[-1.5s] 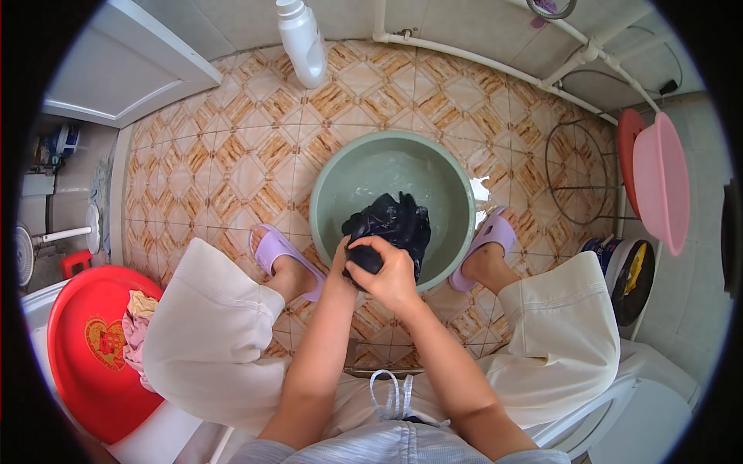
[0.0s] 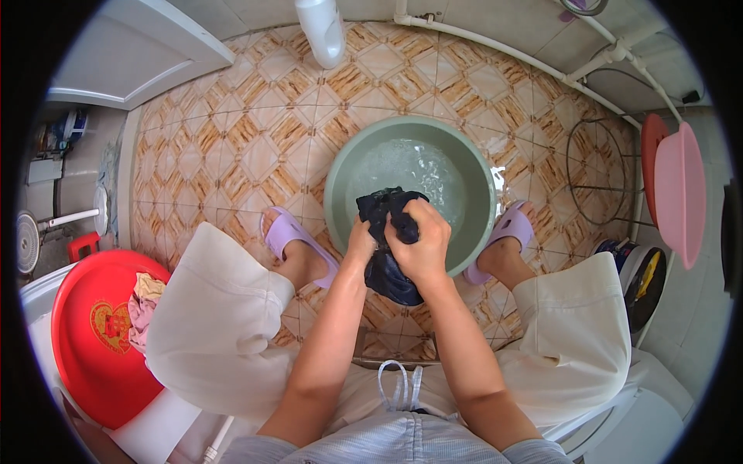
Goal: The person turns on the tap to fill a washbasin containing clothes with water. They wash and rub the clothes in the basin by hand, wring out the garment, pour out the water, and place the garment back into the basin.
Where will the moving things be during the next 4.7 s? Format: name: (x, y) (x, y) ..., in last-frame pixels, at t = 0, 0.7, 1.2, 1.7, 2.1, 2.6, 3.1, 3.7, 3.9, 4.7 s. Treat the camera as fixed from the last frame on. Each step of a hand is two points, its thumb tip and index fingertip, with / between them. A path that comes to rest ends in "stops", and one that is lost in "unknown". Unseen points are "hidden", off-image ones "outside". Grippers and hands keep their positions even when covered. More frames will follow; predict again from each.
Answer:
dark navy garment: (391, 244) (395, 257) (392, 265) (381, 228) (393, 247) (388, 264) (386, 254) (339, 221) (329, 216) (321, 223)
green plastic washbasin: (410, 201) (410, 201) (410, 201) (410, 201) (410, 201) (410, 201) (410, 201) (419, 194) (429, 194) (444, 197)
left hand: (384, 208)/(392, 203) (395, 224)/(402, 220) (392, 236)/(407, 224) (348, 225)/(370, 196) (353, 231)/(385, 214) (384, 239)/(400, 232) (372, 228)/(387, 227) (307, 203)/(320, 192) (294, 193)/(306, 194) (284, 198)/(291, 206)
right hand: (390, 221)/(405, 213) (406, 216)/(416, 221) (395, 220)/(398, 191) (470, 231)/(409, 213) (436, 231)/(433, 229) (407, 257)/(417, 255) (430, 249)/(437, 243) (480, 241)/(472, 248) (499, 209)/(492, 217) (510, 222)/(510, 217)

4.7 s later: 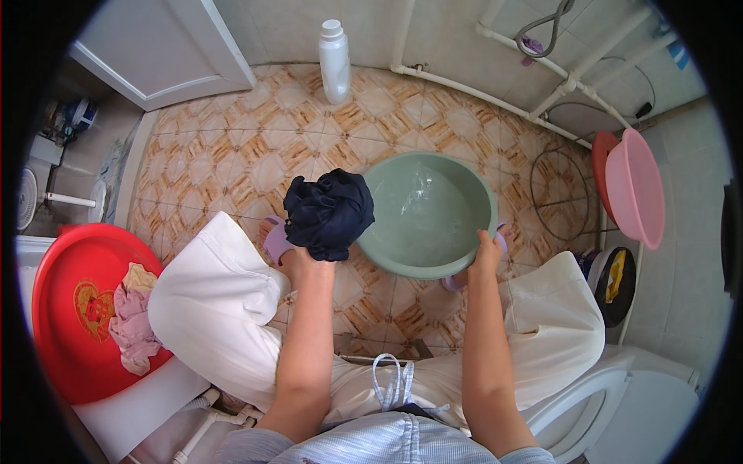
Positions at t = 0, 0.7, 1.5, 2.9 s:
dark navy garment: (329, 213) (321, 215) (326, 217) (419, 193)
green plastic washbasin: (425, 215) (424, 210) (455, 180) (420, 183)
left hand: (301, 189)/(307, 195) (292, 192)/(303, 196) (303, 193)/(312, 198) (392, 228)/(387, 229)
right hand: (482, 230)/(481, 227) (467, 211)/(468, 208) (464, 205)/(476, 212) (441, 235)/(436, 236)

